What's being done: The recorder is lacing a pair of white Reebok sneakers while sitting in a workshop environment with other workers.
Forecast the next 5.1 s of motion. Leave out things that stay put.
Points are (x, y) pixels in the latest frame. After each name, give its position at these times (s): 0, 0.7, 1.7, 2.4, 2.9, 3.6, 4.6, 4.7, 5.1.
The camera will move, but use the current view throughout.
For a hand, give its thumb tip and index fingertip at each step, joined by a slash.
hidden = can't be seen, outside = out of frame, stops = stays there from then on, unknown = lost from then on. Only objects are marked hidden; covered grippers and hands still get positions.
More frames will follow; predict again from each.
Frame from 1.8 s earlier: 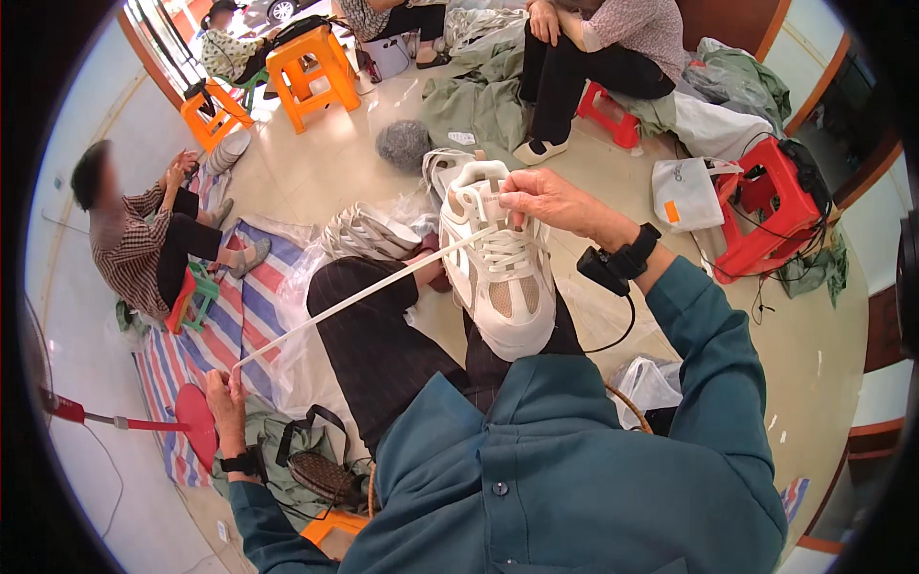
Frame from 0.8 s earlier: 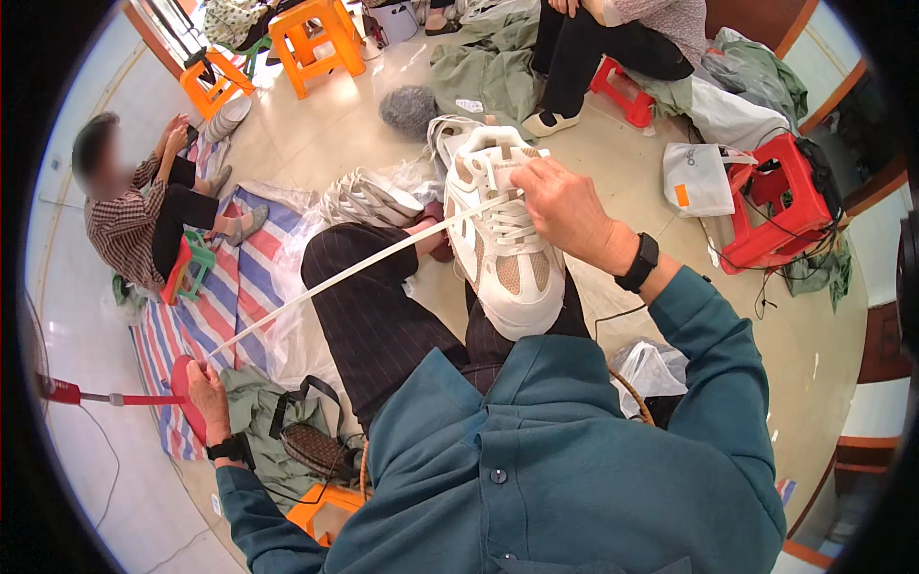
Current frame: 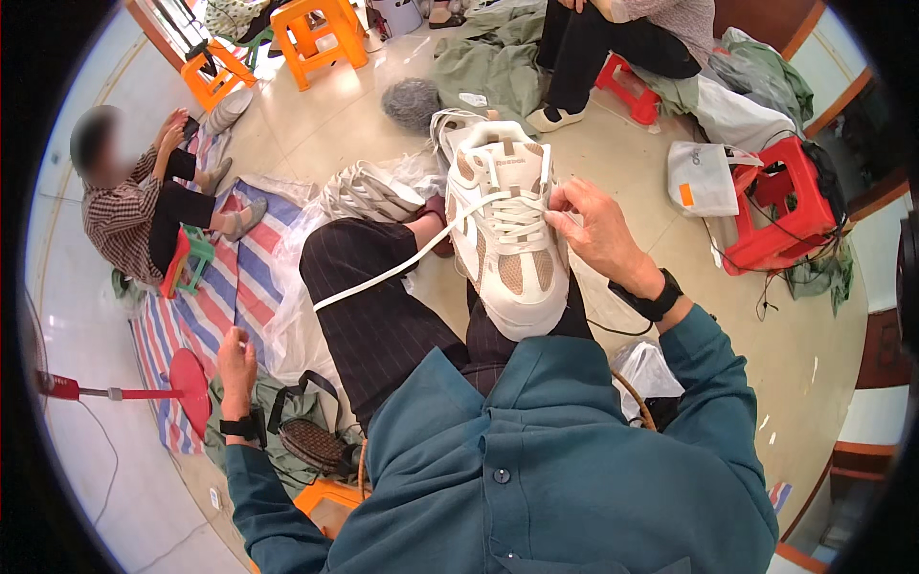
white flat shoelace: (495, 205) (494, 215) (483, 222) (488, 211) (491, 209) (501, 211) stops
left hand: (246, 345)/(241, 340) (507, 360)/(535, 306) (375, 391)/(381, 368) (491, 340)/(510, 308) (500, 316)/(500, 318) (481, 192)/(472, 194) (487, 195)/(478, 194) (482, 195)/(472, 195) (492, 193)/(486, 191)
right hand: (550, 216)/(557, 208) (522, 352)/(512, 340) (556, 317)/(550, 313) (502, 347)/(503, 333) (527, 298)/(523, 286) (516, 171)/(512, 149) (517, 174)/(518, 153) (521, 182)/(525, 163) (523, 192)/(524, 183)

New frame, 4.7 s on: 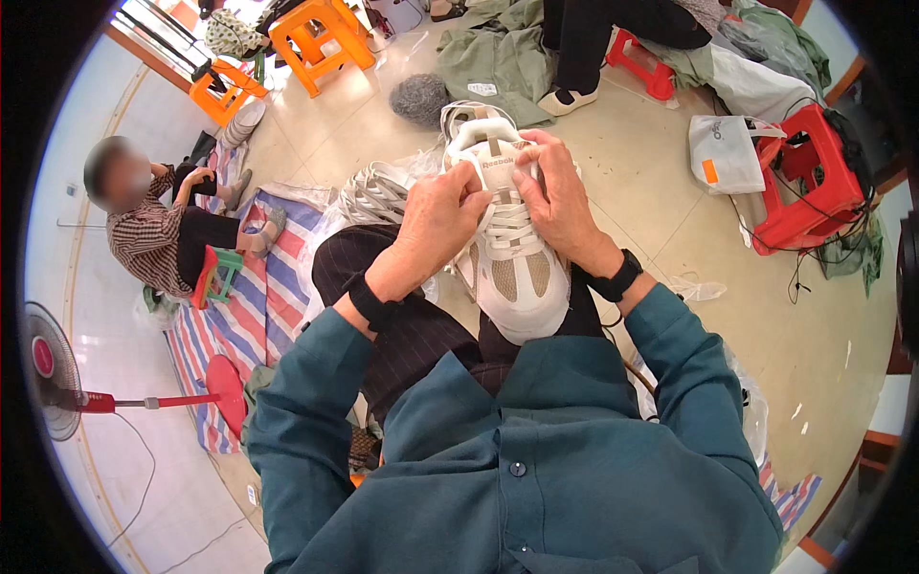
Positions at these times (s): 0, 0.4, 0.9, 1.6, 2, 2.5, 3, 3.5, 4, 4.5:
left hand: (482, 193)/(472, 194) (494, 190)/(488, 188) (492, 191)/(488, 187) (486, 200)/(484, 202) (480, 207)/(483, 205) (478, 206)/(482, 200) (493, 210)/(498, 192) (434, 245)/(432, 233) (445, 242)/(440, 235) (393, 225)/(394, 224)
right hand: (521, 176)/(525, 157) (525, 187)/(524, 178) (519, 193)/(524, 184) (527, 195)/(529, 183) (542, 203)/(549, 201) (710, 267)/(711, 273) (757, 292)/(756, 299) (743, 280)/(742, 283) (557, 209)/(557, 201) (573, 201)/(575, 201)

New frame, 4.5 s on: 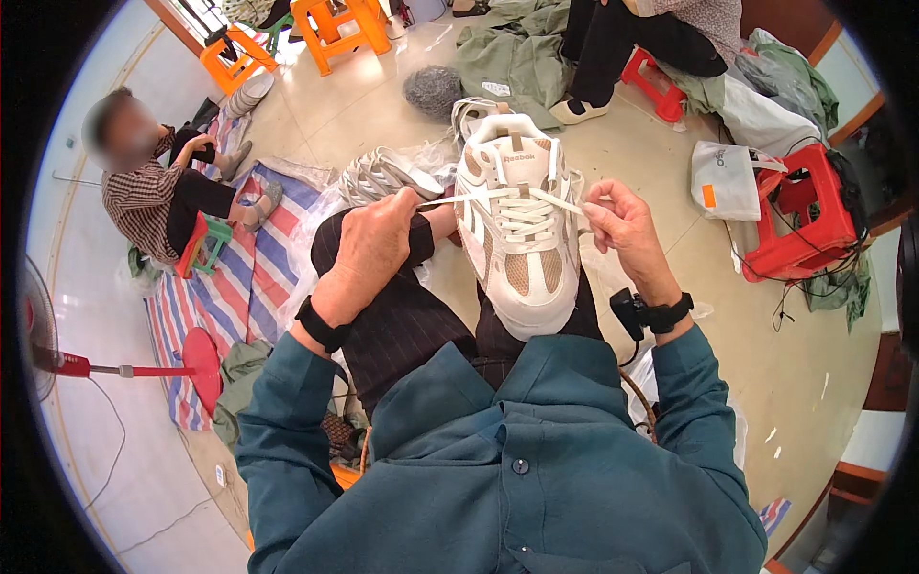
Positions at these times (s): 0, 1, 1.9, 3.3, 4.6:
left hand: (406, 208)/(407, 208) (276, 300)/(276, 300) (259, 346)/(258, 347) (477, 185)/(479, 180) (475, 188)/(478, 176)
right hand: (587, 206)/(588, 206) (667, 267)/(668, 270) (686, 324)/(685, 327) (572, 205)/(567, 188) (565, 182)/(563, 168)

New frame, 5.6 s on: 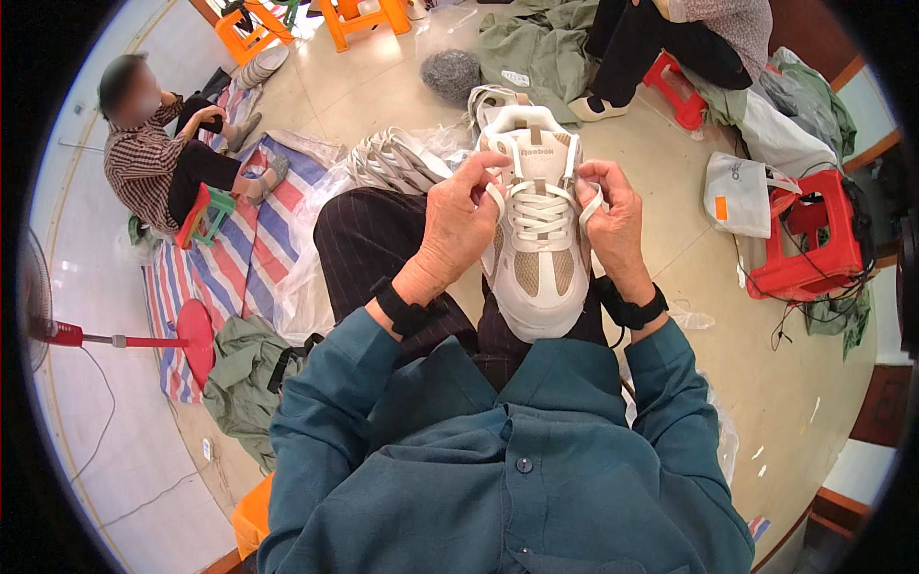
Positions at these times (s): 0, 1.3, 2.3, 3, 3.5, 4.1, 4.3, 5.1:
white flat shoelace: (538, 199) (537, 202) (535, 219) (529, 213) (533, 214) (531, 187) (528, 208) (537, 207)
left hand: (499, 187)/(504, 163) (491, 156)/(514, 130) (504, 198)/(504, 194) (496, 198)/(494, 196) (522, 199)/(520, 191) (552, 220)/(548, 216) (562, 279)/(568, 268) (557, 277)/(574, 255)
right hand: (581, 181)/(580, 171) (612, 162)/(605, 145) (574, 202)/(572, 198) (540, 174)/(543, 177) (552, 172)/(559, 175) (553, 161)/(558, 165) (542, 158)/(549, 160) (255, 438)/(237, 419)

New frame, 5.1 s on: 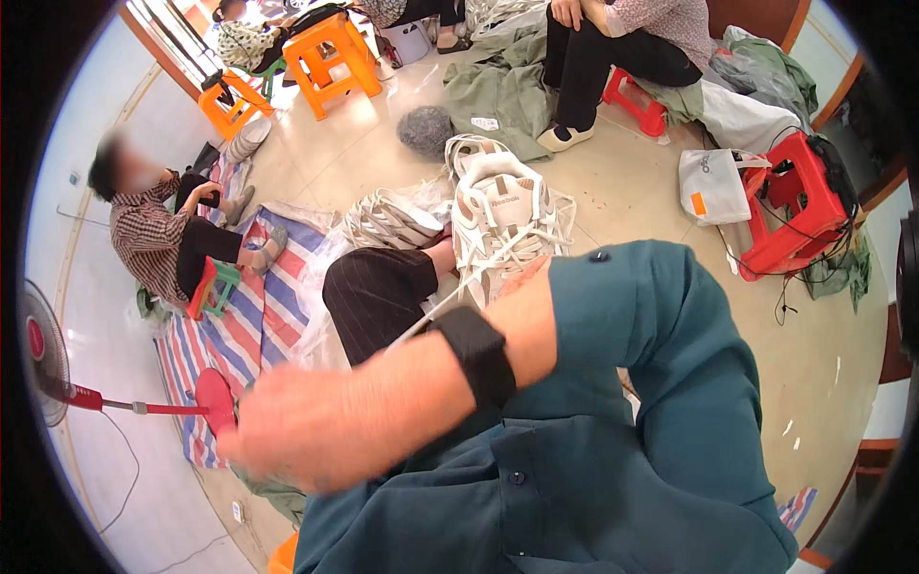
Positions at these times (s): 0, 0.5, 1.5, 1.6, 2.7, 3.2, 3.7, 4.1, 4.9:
white and beige sneaker: (505, 237) (505, 237) (518, 254) stops
white flat shoelace: (510, 241) (512, 242) (528, 232) (529, 232) (512, 234) stops
left hand: (546, 301)/(557, 278) (570, 320)/(571, 313) (504, 241)/(495, 237) (504, 241)/(494, 236) (428, 258)/(423, 270) (433, 272)/(432, 251) (421, 283)/(435, 261) (417, 295)/(440, 262) (322, 259)/(358, 297)
right hand: (293, 463)/(276, 448) (565, 256)/(559, 238) (566, 213)/(562, 206) (567, 213)/(563, 207) (545, 231)/(544, 224) (548, 228)/(545, 223) (548, 227)/(545, 223) (548, 226)/(547, 222) (549, 229)/(547, 213)

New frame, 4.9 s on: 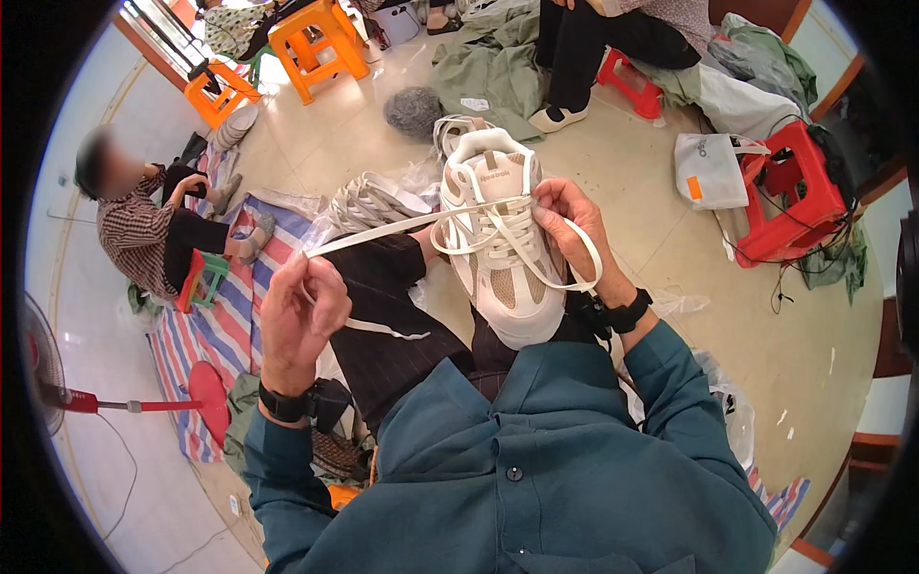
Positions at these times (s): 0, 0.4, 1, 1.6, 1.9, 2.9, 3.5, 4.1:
left hand: (295, 251)/(333, 291) (334, 249)/(335, 239) (478, 256)/(477, 237) (457, 223)/(455, 212) (463, 224)/(465, 216) (462, 224)/(473, 201) (462, 217)/(458, 206) (438, 198)/(440, 192)
right hand: (537, 212)/(535, 196) (532, 225)/(532, 218) (530, 237)/(534, 233) (517, 229)/(519, 226) (523, 233)/(524, 225) (758, 158)/(761, 155) (639, 217)/(638, 208) (533, 210)/(540, 206)

